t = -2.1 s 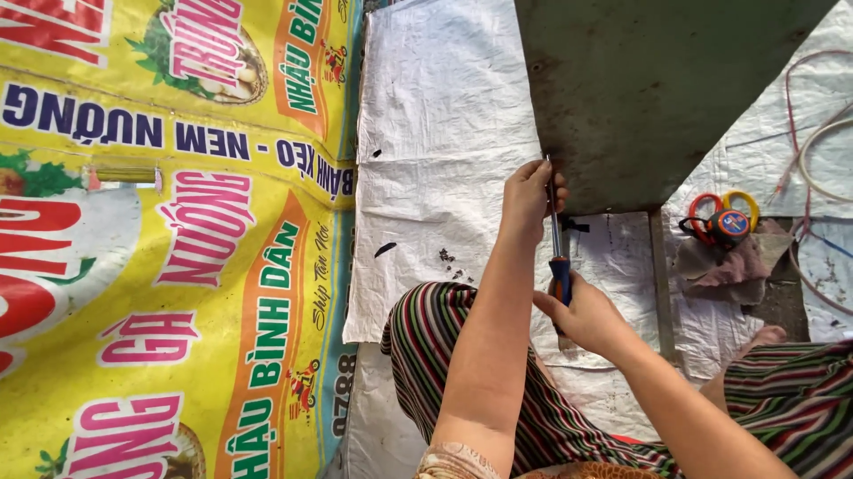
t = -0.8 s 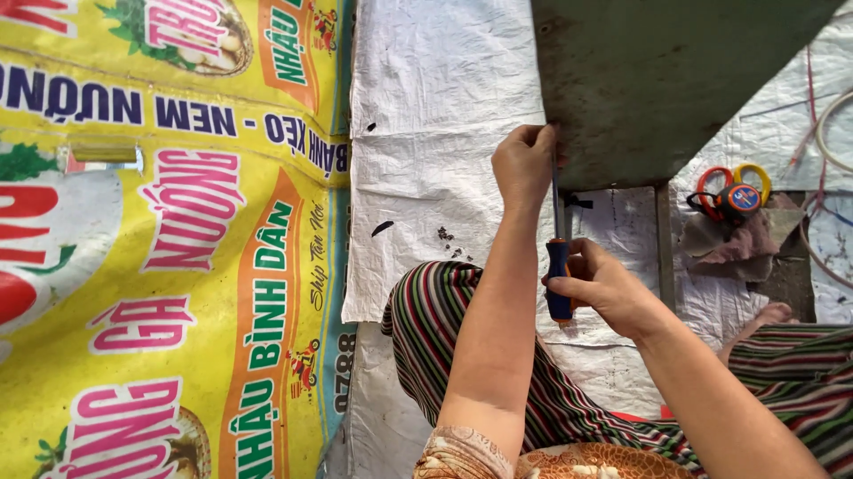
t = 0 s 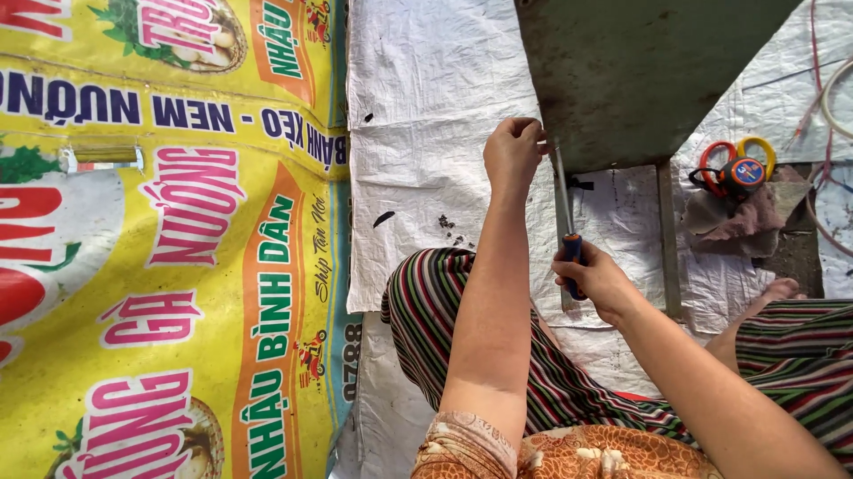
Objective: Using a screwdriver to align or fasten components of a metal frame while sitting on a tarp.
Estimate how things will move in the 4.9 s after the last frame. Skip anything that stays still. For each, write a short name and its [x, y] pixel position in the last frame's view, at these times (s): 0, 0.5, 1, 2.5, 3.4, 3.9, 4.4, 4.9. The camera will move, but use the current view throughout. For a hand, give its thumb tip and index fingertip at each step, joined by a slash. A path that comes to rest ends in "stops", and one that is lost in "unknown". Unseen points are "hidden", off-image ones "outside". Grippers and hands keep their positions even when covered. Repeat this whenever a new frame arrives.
screwdriver with blue and orange handle: [570, 232] [570, 217] [567, 217] [559, 218] [548, 220] [543, 219] [542, 225] [561, 219]
left hand: [539, 127]/[538, 125] [540, 120]/[533, 110] [542, 122]/[535, 110] [542, 124]/[554, 122] stops
right hand: [554, 267]/[559, 258] [553, 253]/[559, 248] [552, 253]/[555, 247] [544, 254]/[548, 258] [528, 268]/[541, 250] [551, 256]/[534, 249] [526, 267]/[527, 267] [545, 252]/[552, 254]

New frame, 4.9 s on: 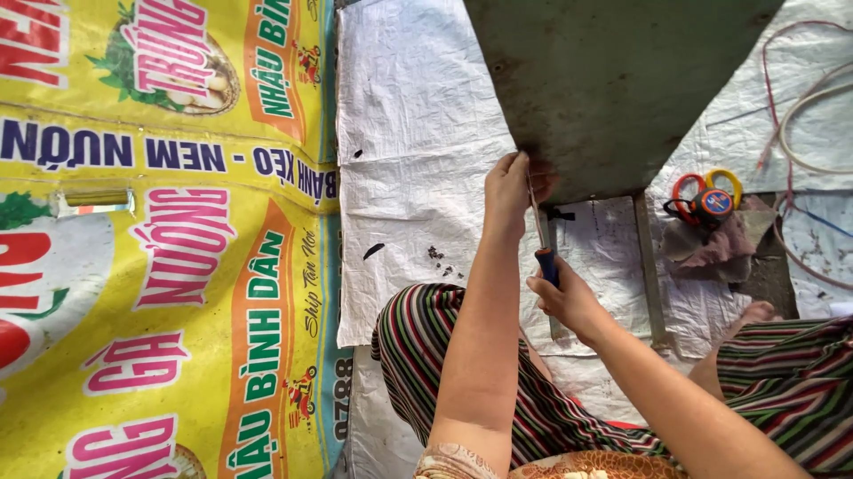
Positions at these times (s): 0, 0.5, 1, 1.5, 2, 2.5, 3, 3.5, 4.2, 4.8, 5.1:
screwdriver with blue and orange handle: [544, 247] [686, 249] [692, 243] [689, 240] [682, 239] [681, 245] [679, 245] [689, 244] [675, 240] [669, 244] [664, 241]
left hand: [522, 154]/[530, 156] [557, 166]/[560, 166] [621, 166]/[624, 176] [622, 165]/[623, 171] [696, 190]/[683, 190] [667, 171]/[695, 184] [665, 168]/[689, 180] [673, 173]/[690, 175] [668, 173]/[691, 173] [675, 174]/[688, 181] [667, 171]/[672, 180]
right hand: [529, 280]/[536, 281] [676, 288]/[679, 286] [684, 280]/[689, 281] [680, 276]/[685, 274] [693, 260]/[676, 264] [675, 261]/[668, 271] [664, 276]/[674, 273] [687, 275]/[670, 276] [685, 280]/[661, 277] [676, 290]/[657, 280] [640, 296]/[673, 279]

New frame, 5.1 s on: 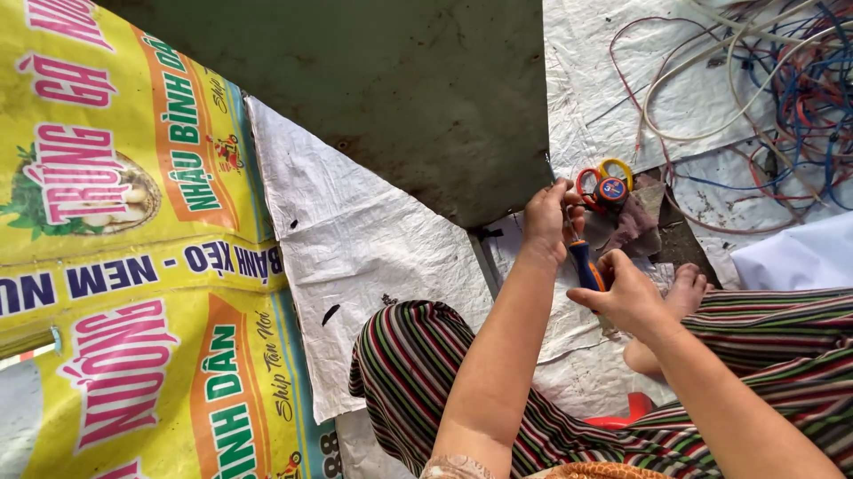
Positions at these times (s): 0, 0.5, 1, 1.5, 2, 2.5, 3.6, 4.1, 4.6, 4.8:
screwdriver with blue and orange handle: [577, 242] [575, 246] [580, 248] [583, 248] [588, 254] [597, 245] [570, 245] [577, 243] [587, 244] [586, 243]
left hand: [559, 179]/[567, 185] [558, 185]/[573, 182] [565, 192]/[564, 196] [565, 192]/[573, 192] [570, 192]/[570, 194] [575, 181]/[585, 191] [561, 184]/[565, 187] [564, 189]/[566, 192] [574, 194]/[564, 197] [573, 193]/[575, 195]
right hand: [571, 299]/[598, 274] [576, 296]/[582, 275] [596, 284]/[577, 279] [601, 281]/[577, 270] [576, 302]/[598, 287] [589, 296]/[626, 279] [581, 293]/[575, 281] [600, 273]/[574, 272] [587, 269]/[601, 258] [610, 268]/[591, 279]

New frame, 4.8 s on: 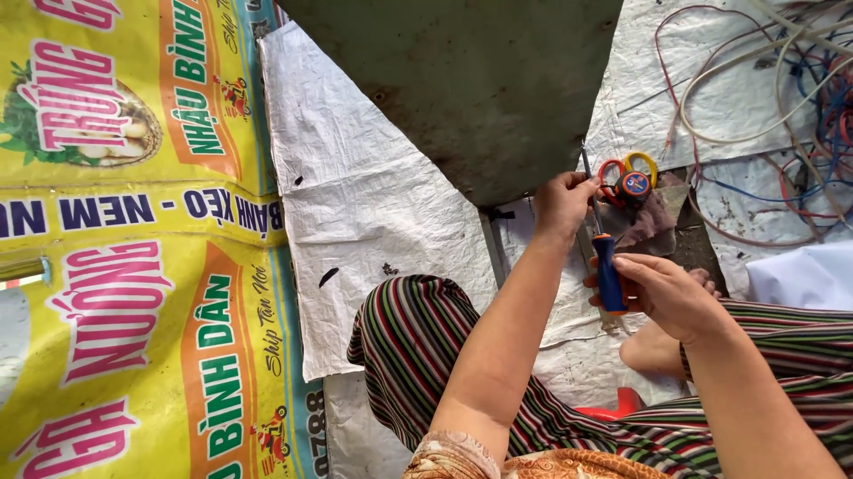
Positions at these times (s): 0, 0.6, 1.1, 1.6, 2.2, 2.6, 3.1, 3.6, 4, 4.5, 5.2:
screwdriver with blue and orange handle: [601, 233] [610, 234] [608, 235] [601, 243] [604, 240] [605, 240] [612, 233] [596, 239] [548, 201] [543, 209] [534, 261]
left hand: [595, 181]/[596, 184] [601, 183]/[604, 183] [604, 191]/[606, 184] [594, 188]/[584, 173] [587, 188]/[594, 173] [589, 182]/[593, 171] [598, 180]/[599, 190] [593, 187]/[601, 190] [560, 177]/[570, 175] [569, 167]/[568, 154] [524, 205]/[524, 216]
right hand: [622, 260]/[601, 270] [632, 249]/[598, 260] [618, 251]/[605, 252] [587, 267]/[602, 250] [606, 254]/[606, 244] [603, 252]/[606, 241] [639, 241]/[617, 250] [605, 260]/[597, 264] [607, 190]/[619, 178] [577, 154]/[586, 156] [526, 222]/[531, 214]

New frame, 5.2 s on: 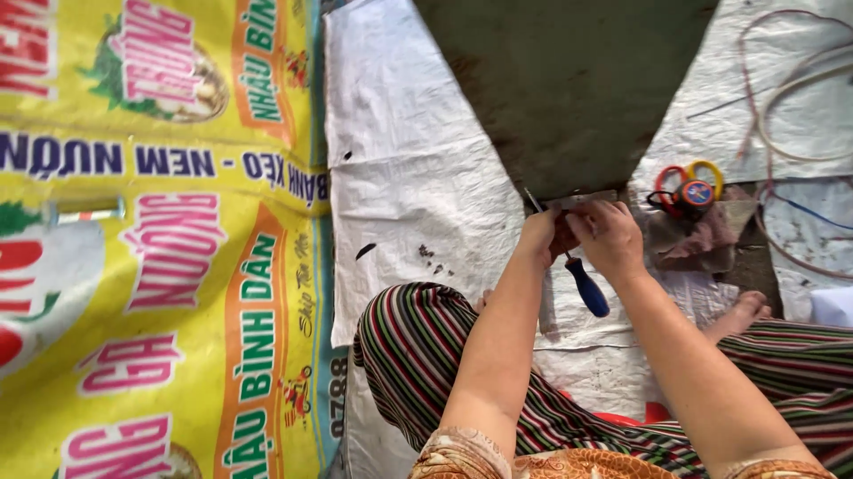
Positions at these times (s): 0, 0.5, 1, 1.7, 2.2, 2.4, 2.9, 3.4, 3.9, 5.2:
screwdriver with blue and orange handle: [570, 259] [526, 306] [605, 314] [599, 294] [535, 255] [529, 254] [519, 251] [516, 252] [509, 255] [506, 259]
left hand: [566, 202]/[564, 214] [460, 234]/[477, 257] [445, 246]/[447, 254] [471, 166]/[474, 144] [483, 175]/[472, 163] [495, 172]/[482, 168] [477, 166]/[472, 171] [493, 184]/[497, 172] [503, 174]/[496, 165] [498, 163]/[498, 159]
right hand: [568, 216]/[574, 208] [509, 301]/[519, 265] [589, 301]/[583, 286] [588, 303]/[585, 290] [537, 257]/[522, 251] [531, 256]/[518, 248] [518, 255]/[509, 249] [513, 252]/[503, 248] [506, 254]/[490, 247] [492, 291]/[481, 297]

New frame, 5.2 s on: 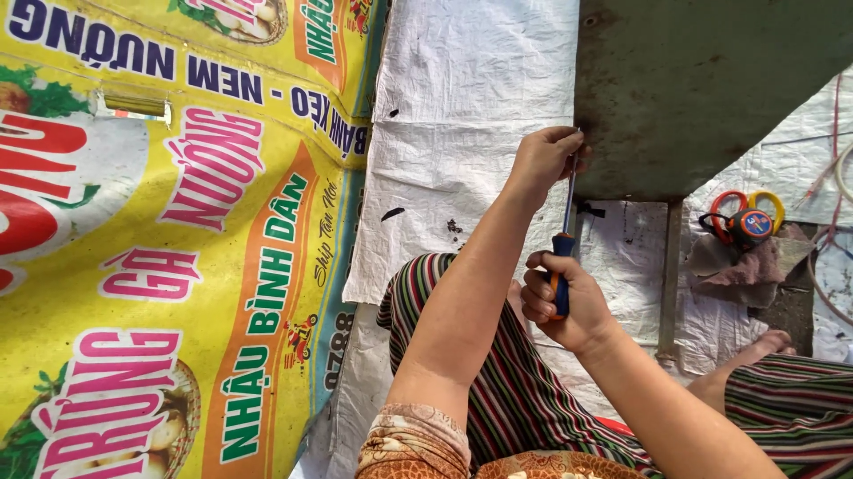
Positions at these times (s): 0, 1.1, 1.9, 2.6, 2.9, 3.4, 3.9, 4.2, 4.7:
screwdriver with blue and orange handle: [565, 232] [553, 230] [548, 233] [545, 225] [545, 224] [544, 225] [542, 226] [550, 227] [552, 228]
left hand: [581, 134]/[578, 131] [571, 140]/[575, 139] [569, 139]/[577, 135] [566, 131]/[575, 130] [570, 132]/[575, 128] [569, 133]/[573, 128] [563, 135]/[571, 130] [570, 133]/[576, 129] [571, 132]/[577, 130]
right hand: [549, 258]/[535, 261] [538, 255]/[535, 254] [509, 271]/[522, 256] [542, 270]/[521, 252] [543, 269]/[522, 251] [538, 268]/[522, 249] [525, 270]/[522, 255] [536, 264]/[531, 251] [553, 269]/[531, 257]

